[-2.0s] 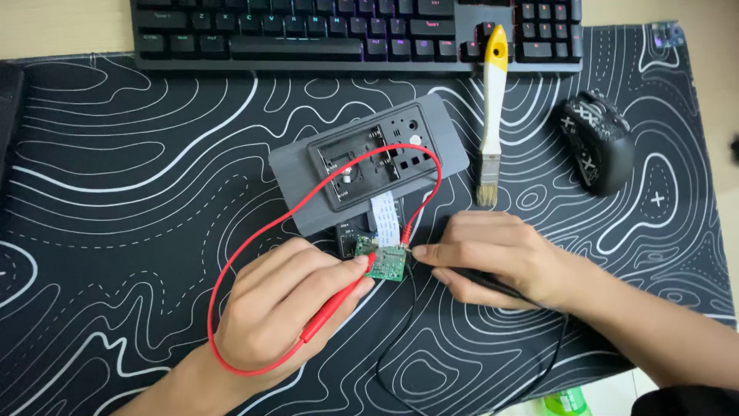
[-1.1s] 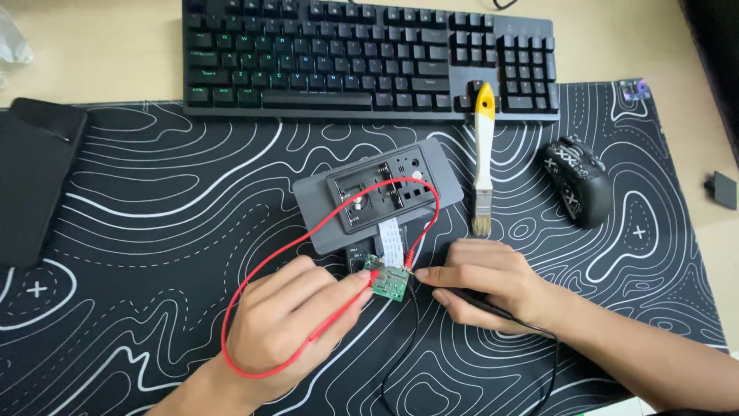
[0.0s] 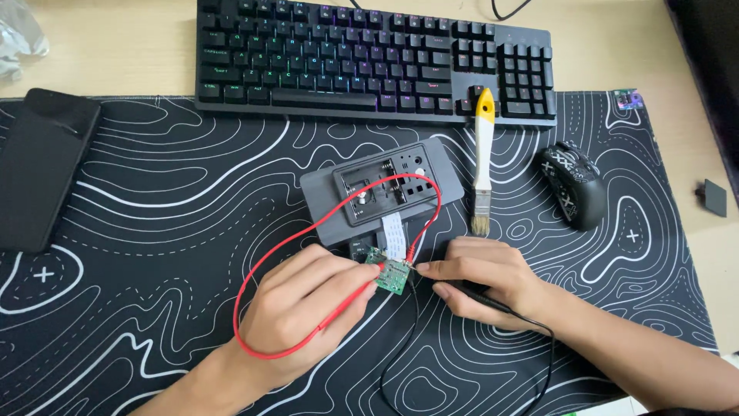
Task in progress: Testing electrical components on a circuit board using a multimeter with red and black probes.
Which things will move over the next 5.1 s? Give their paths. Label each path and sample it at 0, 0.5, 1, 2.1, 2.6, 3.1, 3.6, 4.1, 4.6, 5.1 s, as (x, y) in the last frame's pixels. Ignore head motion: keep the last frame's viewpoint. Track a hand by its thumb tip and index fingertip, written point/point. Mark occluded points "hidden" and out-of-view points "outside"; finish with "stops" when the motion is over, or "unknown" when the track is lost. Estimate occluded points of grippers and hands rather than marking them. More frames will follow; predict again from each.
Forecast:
red multimeter probe: (348, 300) (361, 308) (348, 300) (366, 312) (364, 312) (355, 307) (362, 306) (363, 307) (360, 306) (359, 318)
left hand: (373, 281)/(376, 271) (381, 297)/(391, 277) (367, 285)/(374, 266) (382, 297)/(387, 280) (380, 293)/(383, 277) (375, 287)/(376, 269) (380, 288)/(383, 272) (380, 288)/(383, 269) (375, 286)/(380, 269) (374, 297)/(379, 280)

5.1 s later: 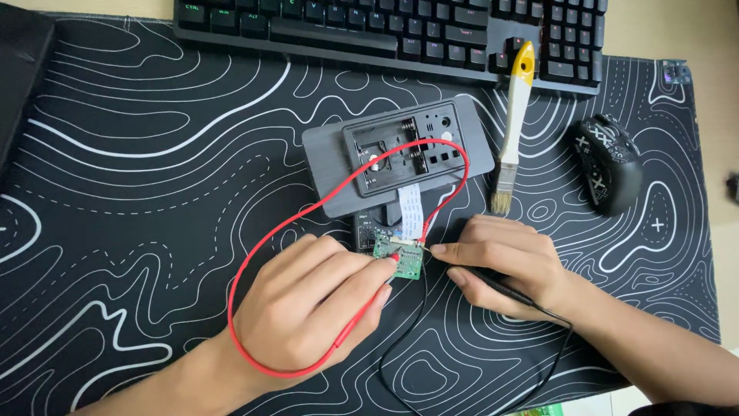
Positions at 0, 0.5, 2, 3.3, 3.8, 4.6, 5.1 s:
red multimeter probe: (366, 305) (366, 305) (344, 310) (341, 302) (324, 271) (330, 283) (332, 284)
left hand: (385, 282)/(391, 263) (385, 284)/(391, 265) (365, 289)/(370, 271) (366, 290)/(376, 273) (349, 272)/(364, 258) (354, 285)/(372, 262) (358, 285)/(374, 264)

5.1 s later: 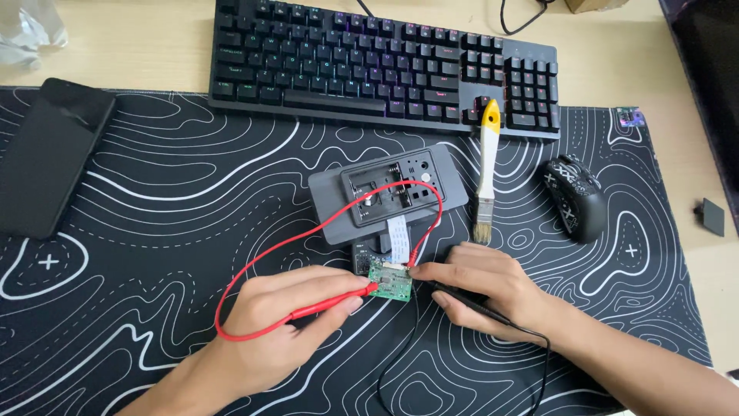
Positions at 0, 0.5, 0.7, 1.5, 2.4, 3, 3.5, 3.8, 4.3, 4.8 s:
red multimeter probe: (333, 302) (342, 304) (334, 301) (336, 305) (348, 314) (340, 317) (352, 316) (351, 311) (359, 307) (359, 305)
left hand: (355, 303)/(369, 285) (361, 307)/(374, 286) (354, 300)/(367, 282) (357, 306)/(370, 286) (366, 311)/(380, 288) (361, 307)/(369, 293) (370, 306)/(382, 285) (369, 301)/(379, 279) (374, 296)/(387, 279) (375, 294)/(387, 277)

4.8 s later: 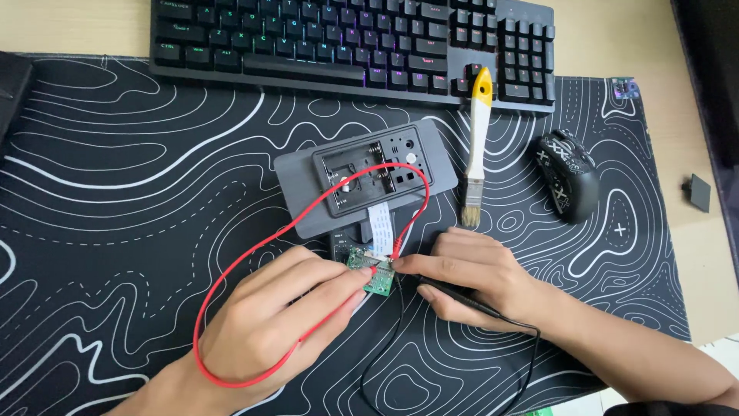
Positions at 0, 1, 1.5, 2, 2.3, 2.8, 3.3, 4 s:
black multimeter probe: (457, 295) (461, 295) (472, 272) (470, 281) (466, 284) (460, 301) (461, 299) (456, 286)
right hand: (421, 287)/(398, 263) (426, 289)/(402, 266) (431, 281)/(425, 266) (434, 282)/(425, 266) (427, 283)/(420, 266) (412, 285)/(400, 272) stops

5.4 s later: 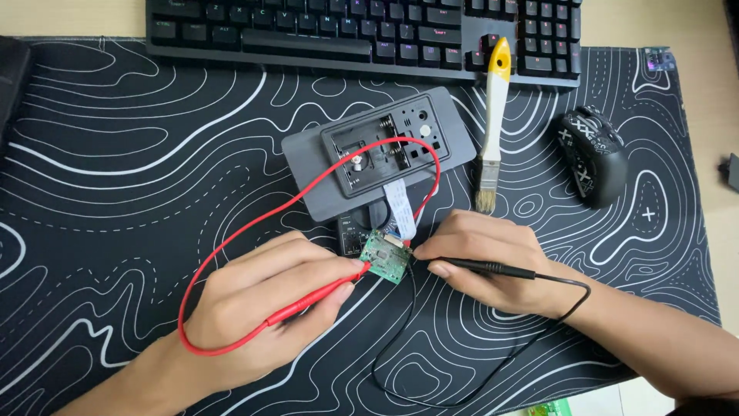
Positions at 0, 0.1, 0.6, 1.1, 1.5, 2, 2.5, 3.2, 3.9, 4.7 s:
red multimeter probe: (318, 295) (326, 296) (334, 303) (340, 307) (339, 300) (338, 284) (339, 294) (335, 301) (325, 278) (327, 275)
left hand: (348, 281)/(360, 267) (353, 286)/(366, 269) (360, 285)/(372, 267) (362, 284)/(371, 267) (361, 284)/(372, 269) (366, 277)/(371, 262) (367, 279)/(370, 263) (365, 277)/(367, 261) (359, 268)/(363, 254) (360, 269)/(365, 252)
right hand: (439, 269)/(420, 252) (438, 271)/(417, 252) (431, 270)/(415, 254) (429, 277)/(432, 258) stops

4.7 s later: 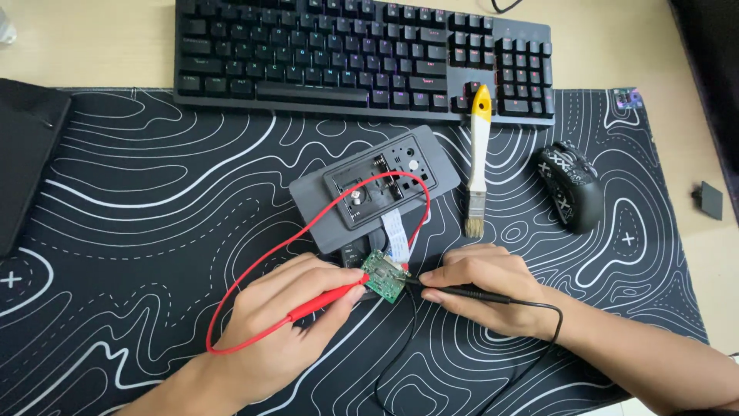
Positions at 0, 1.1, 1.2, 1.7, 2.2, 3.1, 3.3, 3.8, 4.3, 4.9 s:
red multimeter probe: (328, 298) (335, 302) (334, 302) (333, 303) (331, 299) (336, 313) (336, 312) (333, 302) (339, 304) (341, 301)
left hand: (358, 292)/(362, 277) (364, 295)/(367, 284) (363, 296)/(366, 282) (363, 294)/(366, 287) (361, 291)/(362, 285) (368, 305)/(366, 293) (367, 305)/(366, 294) (361, 292)/(361, 285) (371, 289)/(367, 283) (365, 286)/(363, 277)

